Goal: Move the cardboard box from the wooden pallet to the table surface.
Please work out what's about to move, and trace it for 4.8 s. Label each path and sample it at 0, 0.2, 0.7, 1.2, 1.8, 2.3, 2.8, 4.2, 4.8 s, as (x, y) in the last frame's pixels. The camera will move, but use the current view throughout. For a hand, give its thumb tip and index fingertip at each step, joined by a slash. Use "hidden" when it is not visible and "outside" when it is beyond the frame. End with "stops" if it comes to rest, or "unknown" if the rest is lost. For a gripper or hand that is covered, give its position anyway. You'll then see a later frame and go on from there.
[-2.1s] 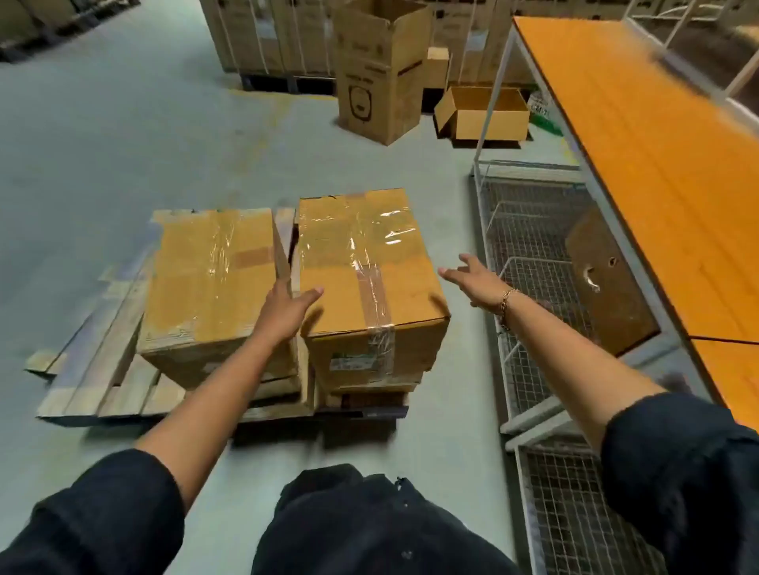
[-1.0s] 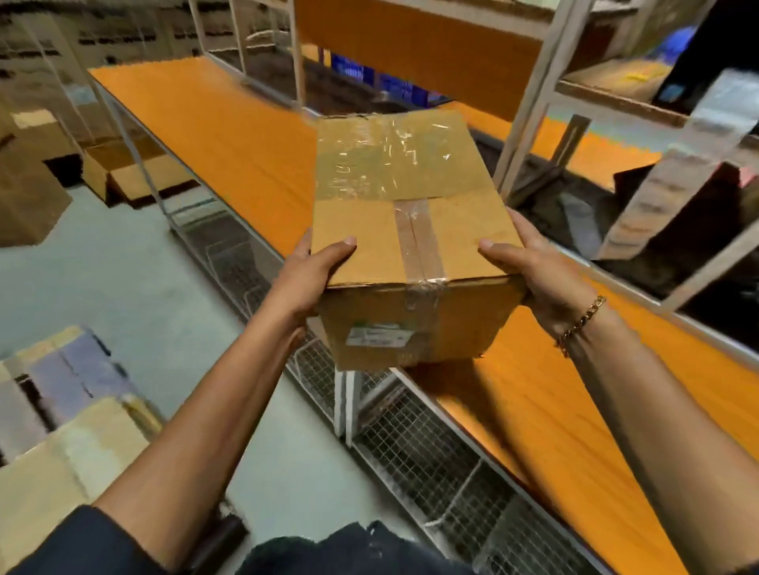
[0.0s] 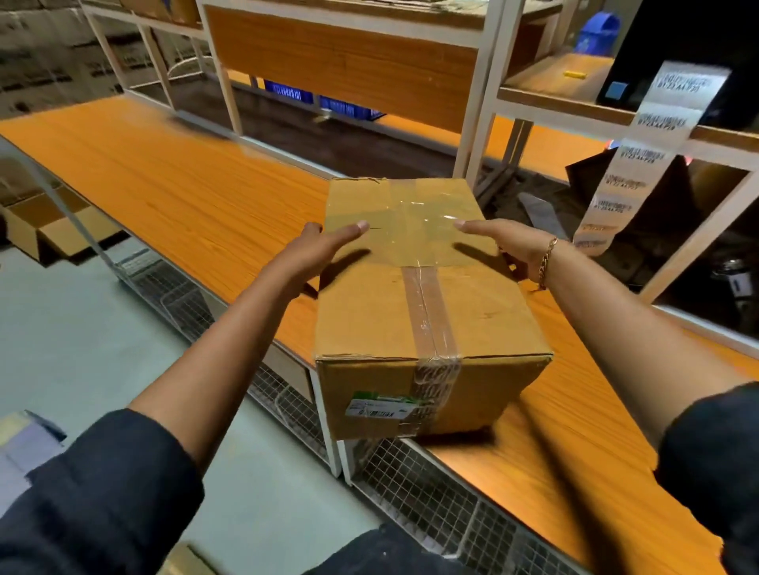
large brown taped cardboard box: (421, 306) (421, 307) (424, 256) (423, 200) (419, 252) (410, 296) (408, 295) (423, 175) (429, 263)
left hand: (369, 221)/(333, 237) (376, 247)/(364, 241) (381, 216)/(362, 201) (340, 246)/(341, 235) (384, 271)/(316, 249) (340, 310)/(319, 284) (379, 267)/(334, 250) (386, 208)/(340, 183) (378, 271)/(352, 268)
right hand: (453, 227)/(464, 242) (441, 241)/(456, 248) (458, 209)/(470, 216) (512, 231)/(500, 228) (458, 270)/(493, 251) (506, 304)/(496, 288) (435, 265)/(460, 247) (473, 197)/(492, 190) (489, 267)/(492, 261)

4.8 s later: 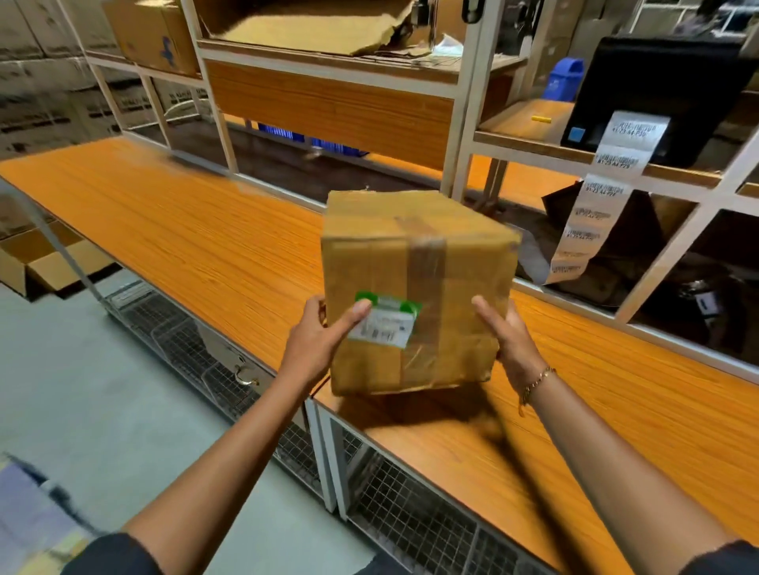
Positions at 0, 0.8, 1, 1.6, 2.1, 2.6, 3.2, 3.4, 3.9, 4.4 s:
large brown taped cardboard box: (415, 290) (419, 310) (410, 319) (412, 323) (410, 328) (400, 205) (405, 263) (408, 293) (400, 327) (402, 320)
left hand: (368, 300)/(344, 297) (342, 387)/(362, 399) (316, 326)/(339, 345) (380, 306)/(340, 289) (378, 259)/(362, 272) (365, 247)/(340, 227) (370, 277)/(328, 263) (378, 303)/(332, 279) (361, 318)/(336, 305) (371, 248)/(340, 271)
right hand: (469, 293)/(473, 287) (344, 365)/(358, 300) (416, 304)/(440, 253) (442, 297)/(460, 285) (420, 253)/(432, 269) (460, 226)/(473, 210) (457, 273)/(473, 252) (457, 294)/(473, 272) (445, 308)/(453, 299) (424, 250)/(432, 268)

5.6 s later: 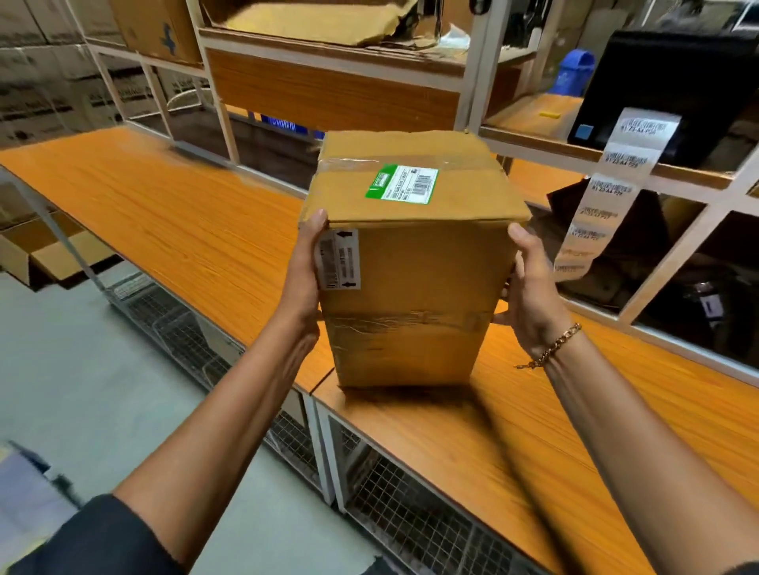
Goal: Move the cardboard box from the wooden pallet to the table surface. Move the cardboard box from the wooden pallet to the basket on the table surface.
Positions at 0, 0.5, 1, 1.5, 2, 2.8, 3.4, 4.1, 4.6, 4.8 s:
large brown taped cardboard box: (413, 255) (431, 230) (418, 300) (406, 311) (413, 321) (430, 326) (673, 373) (698, 399) (636, 412) (636, 412)
left hand: (323, 219)/(346, 221) (361, 349)/(346, 279) (397, 323)/(357, 297) (429, 374)/(435, 287) (358, 320)/(319, 290) (361, 321)/(359, 302) (733, 391)/(699, 356) outside/(723, 385) (409, 486)/(379, 433) outside
right hand: (511, 220)/(482, 232) (526, 311)/(507, 278) (465, 319)/(479, 288) (468, 412)/(495, 382) (488, 335)/(500, 319) (505, 365)/(528, 345) outside outside (602, 471)/(624, 410) (330, 526)/(349, 456)

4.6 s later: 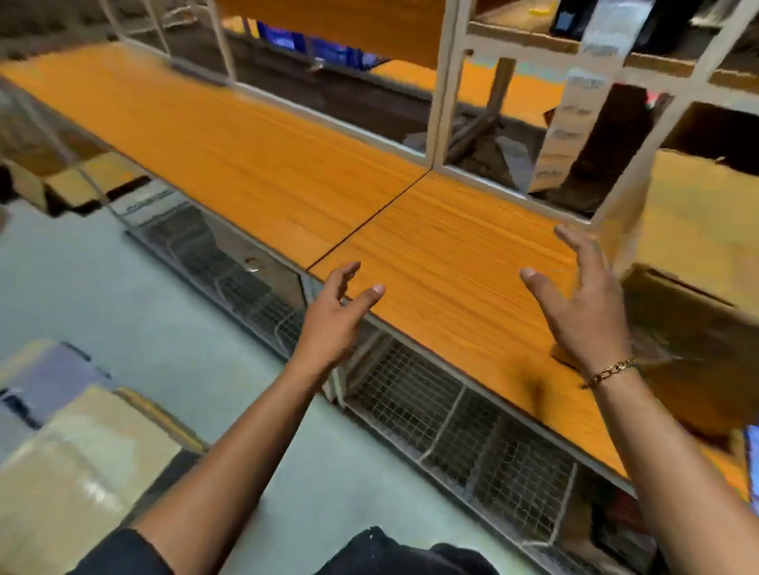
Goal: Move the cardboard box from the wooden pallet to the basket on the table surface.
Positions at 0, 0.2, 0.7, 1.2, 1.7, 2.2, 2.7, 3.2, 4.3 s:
small pale cardboard box with a hole: (81, 474) (81, 474) (81, 474) (84, 470) (100, 304) (327, 186) (341, 194) (344, 196) (345, 139)
left hand: (381, 284)/(362, 258) (149, 361)/(131, 345) outside (58, 517)/(44, 535) (51, 361)/(17, 348) (289, 200)/(270, 186) (319, 192)/(286, 183) (319, 166)/(307, 170) (318, 148)/(295, 137)
right hand: (525, 268)/(552, 231) (322, 309)/(339, 271) (97, 398)/(116, 373) (139, 442)/(148, 429) (186, 318)/(196, 292) (377, 197)/(384, 178) (364, 196)/(387, 184) (367, 170)/(377, 164) (381, 157)/(401, 137)

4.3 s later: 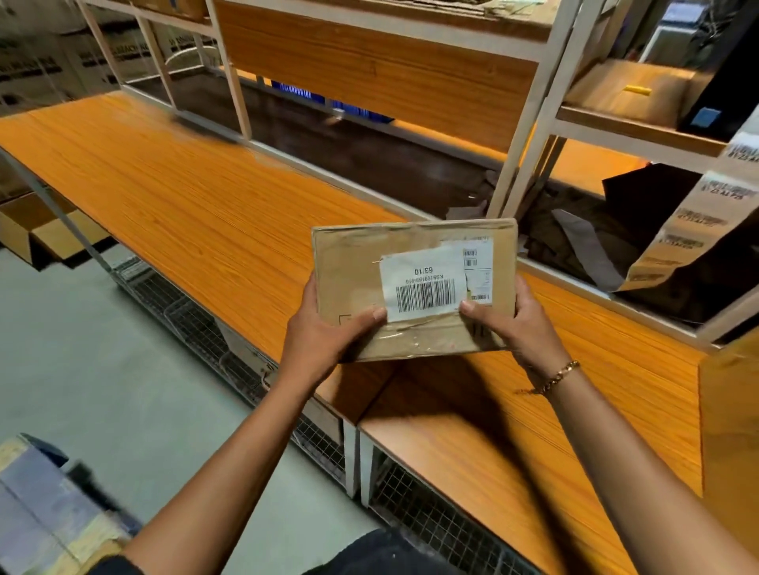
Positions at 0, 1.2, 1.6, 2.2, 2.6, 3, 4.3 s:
small pale cardboard box with a hole: (415, 288) (403, 326) (401, 269) (397, 263) (413, 307) (404, 305) (391, 314)
left hand: (383, 312)/(338, 272) (366, 274)/(344, 279) (362, 247)/(338, 224) (340, 293)/(318, 233) (372, 343)/(334, 290) (316, 337)/(347, 353) (368, 243)/(363, 257)
right hand: (463, 307)/(485, 274) (429, 271)/(447, 276) (441, 240)/(457, 230) (476, 288)/(476, 260) (466, 334)/(477, 297) (457, 319)/(463, 252) (393, 239)/(390, 245)

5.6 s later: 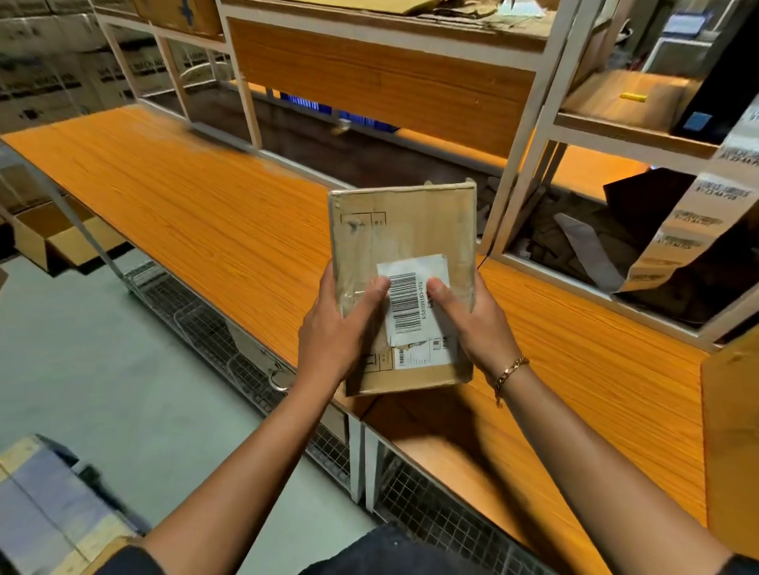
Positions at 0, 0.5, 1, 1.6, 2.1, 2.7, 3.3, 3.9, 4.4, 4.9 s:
small pale cardboard box with a hole: (404, 288) (401, 302) (405, 294) (408, 294) (408, 288) (354, 322) (446, 318) outside hidden hidden
left hand: (384, 282)/(349, 259) (373, 287)/(356, 292) (391, 258)/(353, 253) (384, 244)/(344, 229) (387, 252)/(358, 231) (267, 319)/(297, 324) (341, 311)/(374, 327) outside unknown
right hand: (428, 282)/(443, 261) (445, 294)/(440, 293) (408, 257)/(423, 253) (413, 250)/(439, 231) (433, 245)/(452, 241) (445, 347)/(431, 342) (557, 393)/(516, 368) unknown

